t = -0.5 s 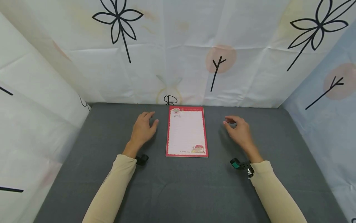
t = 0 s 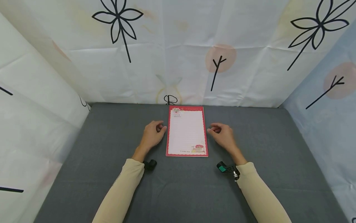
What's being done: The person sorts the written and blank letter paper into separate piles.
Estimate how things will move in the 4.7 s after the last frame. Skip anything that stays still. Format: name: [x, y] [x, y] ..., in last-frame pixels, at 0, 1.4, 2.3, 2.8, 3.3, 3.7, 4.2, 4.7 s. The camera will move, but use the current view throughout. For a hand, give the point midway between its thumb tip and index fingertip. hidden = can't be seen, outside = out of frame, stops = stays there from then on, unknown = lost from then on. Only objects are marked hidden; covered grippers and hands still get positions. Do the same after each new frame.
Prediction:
red-bordered letter paper: [187, 131] [187, 131] [180, 126] [163, 124] [147, 126] [141, 129] [140, 130] [139, 131]
left hand: [164, 125] [169, 129] [160, 126] [142, 124] [127, 125] [123, 126] [120, 127] [119, 129]
right hand: [209, 128] [203, 128] [196, 127] [180, 126] [164, 126] [158, 128] [156, 131] [155, 131]

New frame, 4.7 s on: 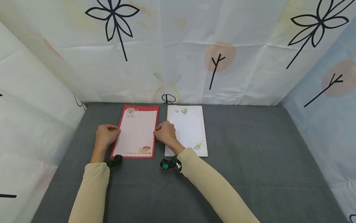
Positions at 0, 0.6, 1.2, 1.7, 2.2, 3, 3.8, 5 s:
pale letter paper with leaf motifs: [186, 130] [186, 130] [186, 130] [186, 130] [186, 130] [189, 130] [188, 130] [192, 125]
left hand: [116, 130] [118, 127] [139, 123] [156, 125] [164, 127] [167, 129] [169, 129] [172, 125]
right hand: [153, 132] [156, 127] [166, 123] [179, 123] [194, 124] [205, 128] [202, 128] [208, 123]

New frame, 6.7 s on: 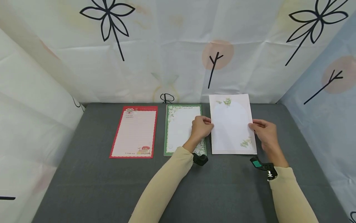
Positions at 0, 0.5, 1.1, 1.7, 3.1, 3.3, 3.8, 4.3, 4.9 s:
pale letter paper with leaf motifs: [231, 125] [232, 127] [233, 130] stops
left hand: [212, 123] [214, 125] [214, 129] [212, 131] [204, 120] [199, 118] [185, 118] [172, 120] [166, 124]
right hand: [251, 122] [252, 125] [252, 128] [252, 129] [232, 123] [227, 123] [214, 123] [205, 124] [200, 126]

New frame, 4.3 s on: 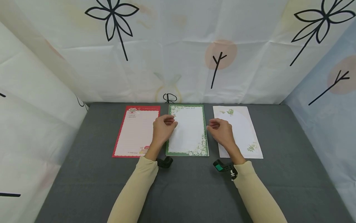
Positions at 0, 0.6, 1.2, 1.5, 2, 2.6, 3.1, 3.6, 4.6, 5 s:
green-bordered letter paper: [187, 130] [187, 130] [186, 129] [186, 129] [186, 128] [186, 129] [186, 128] [186, 125] [180, 122] [173, 124]
left hand: [175, 120] [168, 124] [169, 125] [170, 125] [170, 125] [170, 123] [171, 123] [168, 121] [162, 120] [154, 120]
right hand: [208, 124] [203, 126] [202, 127] [202, 126] [202, 126] [203, 125] [203, 123] [203, 123] [201, 121] [193, 124]

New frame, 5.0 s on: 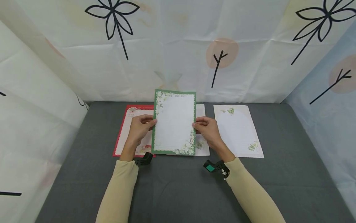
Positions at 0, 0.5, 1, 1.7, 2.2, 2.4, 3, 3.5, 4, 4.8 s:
green-bordered letter paper: [175, 123] [163, 124] [153, 124] [142, 125] [139, 129] stops
left hand: [154, 119] [143, 119] [133, 119] [122, 121] [120, 123] [120, 124] [121, 126] [121, 126] [120, 126] [131, 120]
right hand: [193, 123] [181, 123] [170, 121] [160, 123] [157, 126] [156, 127] [157, 131] [158, 132] [158, 132] [162, 125]

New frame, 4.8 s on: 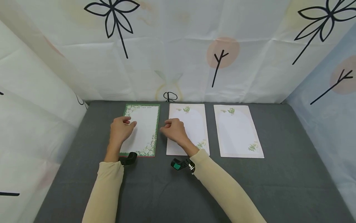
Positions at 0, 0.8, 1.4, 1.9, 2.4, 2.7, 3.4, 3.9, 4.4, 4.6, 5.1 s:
pale letter paper with leaf motifs: [189, 129] [189, 129] [189, 129] [189, 130] [189, 130] [189, 130] [190, 129] [188, 129] [191, 126] [195, 125] [209, 124]
left hand: [131, 120] [157, 121] [167, 125] [169, 125] [169, 126] [170, 126] [171, 123] [170, 123] [171, 123] [174, 122] [187, 121]
right hand: [162, 125] [184, 122] [201, 122] [206, 125] [206, 126] [205, 126] [205, 124] [205, 124] [209, 122] [213, 122] [227, 121]

